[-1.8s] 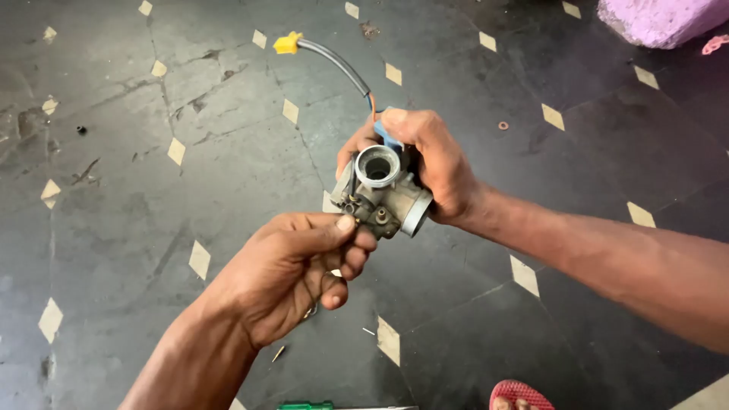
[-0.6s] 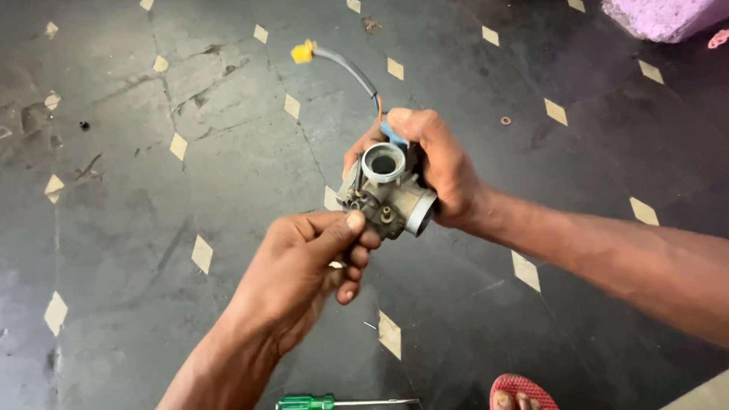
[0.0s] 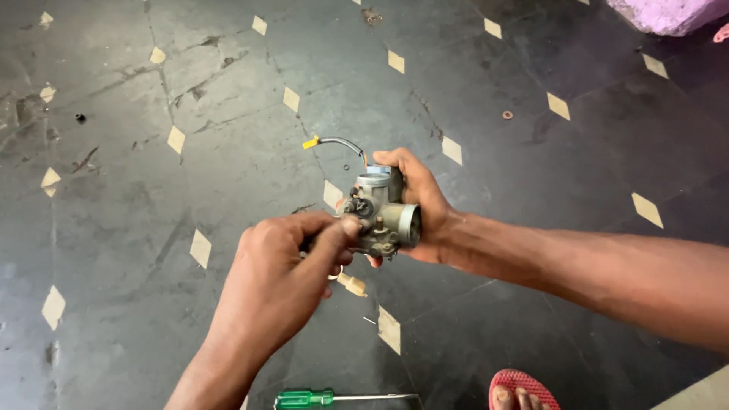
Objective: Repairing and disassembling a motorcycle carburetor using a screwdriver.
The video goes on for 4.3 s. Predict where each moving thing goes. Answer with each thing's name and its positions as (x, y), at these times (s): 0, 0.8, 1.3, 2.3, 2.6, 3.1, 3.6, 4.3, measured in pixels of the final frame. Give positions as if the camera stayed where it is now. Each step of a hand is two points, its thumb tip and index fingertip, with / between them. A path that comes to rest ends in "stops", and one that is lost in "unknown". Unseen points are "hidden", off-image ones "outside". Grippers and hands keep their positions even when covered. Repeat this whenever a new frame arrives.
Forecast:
grey metal carburetor with wires: (379, 216) (409, 187) (415, 183) (413, 185) (412, 183) (416, 181) (421, 181) (425, 177)
green-handled screwdriver: (338, 399) (293, 354) (283, 307) (283, 307) (283, 305) (293, 309) (304, 299) (310, 283)
left hand: (351, 222)/(354, 244) (276, 371)/(279, 351) (275, 330)/(277, 293) (269, 333)/(271, 294) (273, 328)/(274, 294) (267, 336)/(279, 294) (289, 339)/(293, 300) (285, 327)/(285, 281)
right hand: (380, 152)/(352, 193) (419, 121)/(388, 159) (425, 113)/(393, 154) (417, 116)/(403, 152) (416, 115)/(399, 154) (421, 115)/(405, 150) (426, 114)/(411, 155) (432, 110)/(416, 147)

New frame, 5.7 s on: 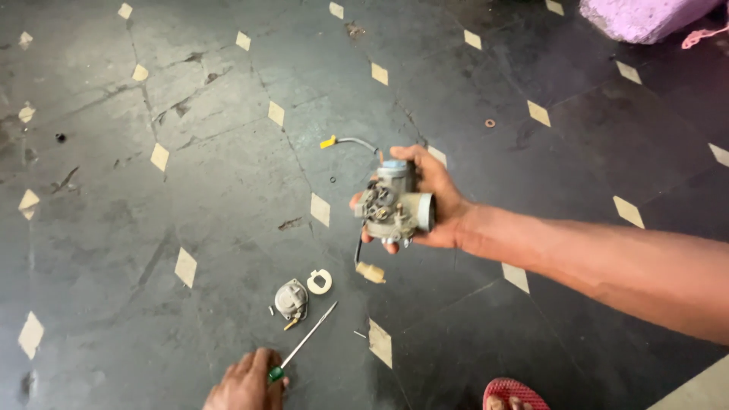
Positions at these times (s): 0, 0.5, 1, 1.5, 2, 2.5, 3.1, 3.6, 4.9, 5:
grey metal carburetor with wires: (393, 207) (363, 228) (342, 237) (310, 260) (298, 254) (281, 233) (277, 232) (270, 232) stops
green-handled screwdriver: (285, 363) (310, 360) stops
brass needle screw: hidden (354, 233) (336, 246) (319, 260) hidden hidden hidden (299, 232) stops
left hand: (284, 378)/(272, 356) (395, 281)/(351, 173) (381, 281)/(344, 206) (348, 294)/(306, 219) (335, 281)/(286, 217) (300, 249)/(270, 200) (298, 253)/(267, 202) (292, 240)/(256, 198) (283, 243)/(256, 193) (276, 244)/(257, 193)
right hand: (398, 148)/(372, 182) (366, 169)/(333, 202) (346, 181)/(330, 217) (333, 263)/(319, 255) (333, 254)/(317, 251) (307, 233)/(311, 244) (304, 240)/(308, 228) (302, 235)/(300, 228) (304, 242)/(304, 228) (305, 243)/(301, 224)

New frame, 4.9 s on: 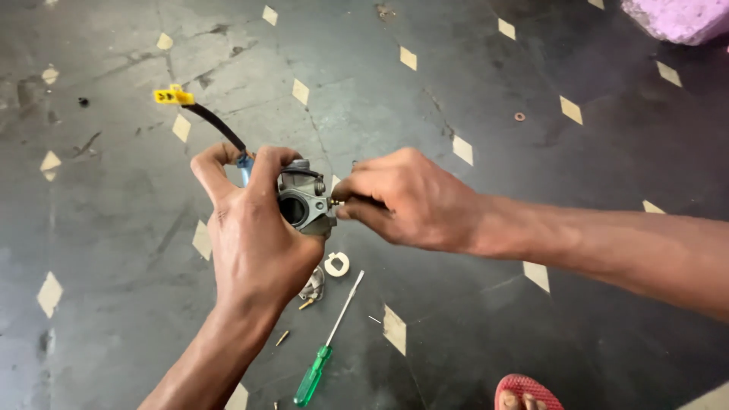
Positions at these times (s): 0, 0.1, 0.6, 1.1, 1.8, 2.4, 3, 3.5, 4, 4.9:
grey metal carburetor with wires: (302, 202) (303, 201) (306, 197) (298, 196) (293, 194) (296, 197) (302, 220) (297, 230) (299, 230) (263, 244)
brass needle screw: (336, 203) (335, 203) (332, 201) (330, 198) (329, 194) (332, 196) (335, 207) (337, 216) (338, 225) (400, 293)
left hand: (313, 216)/(290, 161) (307, 216)/(292, 161) (294, 223)/(297, 156) (299, 210)/(284, 154) (302, 202)/(281, 150) (313, 210)/(282, 156) (340, 242)/(286, 176) (346, 262)/(280, 188) (351, 259)/(286, 187) (307, 268)/(251, 208)
right hand: (338, 215)/(337, 201) (340, 216)/(336, 196) (341, 192)/(344, 203) (336, 208)/(334, 189) (334, 208)/(334, 187) (339, 212)/(338, 191) (336, 220)/(328, 207) (349, 220)/(336, 208) (343, 237)/(331, 222) (397, 162)/(392, 164)

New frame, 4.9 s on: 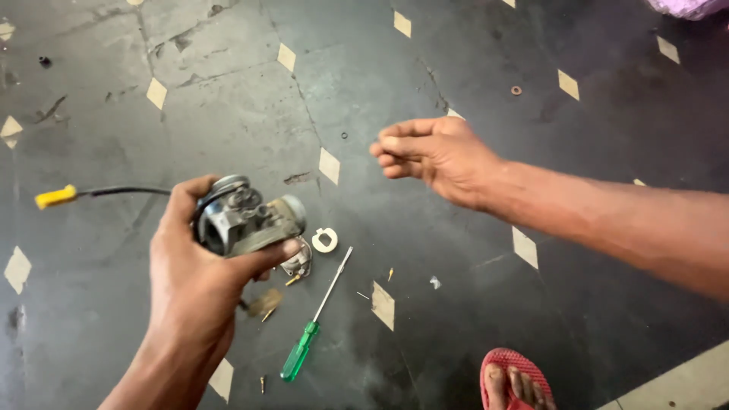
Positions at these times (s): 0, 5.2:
grey metal carburetor with wires: (244, 221) (176, 320)
right hand: (390, 137)/(385, 139) (420, 217)/(408, 219)

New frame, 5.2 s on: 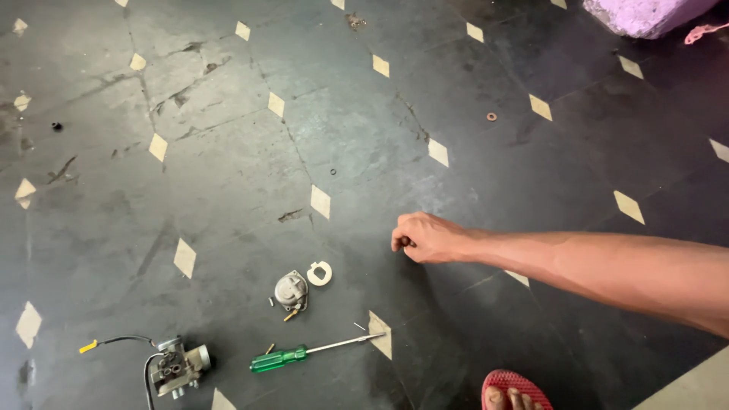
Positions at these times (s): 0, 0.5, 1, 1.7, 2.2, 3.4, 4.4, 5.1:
brass needle screw: hidden hidden (400, 257) (397, 263) (332, 282) (332, 300) (316, 301) (326, 275)
short silver spring: hidden hidden (423, 395) hidden hidden hidden (308, 304) (313, 339)
right hand: (410, 247)/(399, 250) (409, 253)/(405, 250) (403, 254)/(403, 254) (399, 260)/(395, 258) (342, 280)/(336, 278) (344, 305)/(326, 297) (328, 314)/(324, 300) (338, 285)/(339, 276)

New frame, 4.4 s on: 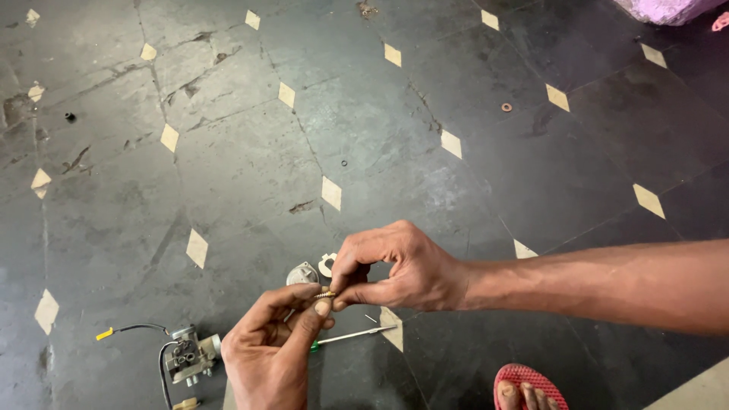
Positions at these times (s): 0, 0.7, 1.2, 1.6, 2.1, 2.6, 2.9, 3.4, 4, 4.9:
brass needle screw: (328, 294) (338, 267) (341, 266) (342, 277) (330, 307) (328, 301) (327, 303) (326, 317) (342, 322) (344, 264)
short silver spring: (319, 296) (325, 331) (329, 361) stops
longer dark metal spring: hidden hidden outside outside (308, 302) (315, 303) (321, 304) (321, 316) (335, 330) hidden
left hand: (321, 305)/(314, 287) (326, 360)/(326, 354) unknown
right hand: (340, 306)/(336, 293) (350, 277)/(351, 268) (351, 274)/(352, 265) (350, 284)/(352, 278) (344, 314)/(350, 305) (342, 309)/(349, 304) (344, 309)/(344, 304) (339, 328)/(313, 307) (346, 328)/(341, 322) (351, 265)/(347, 265)

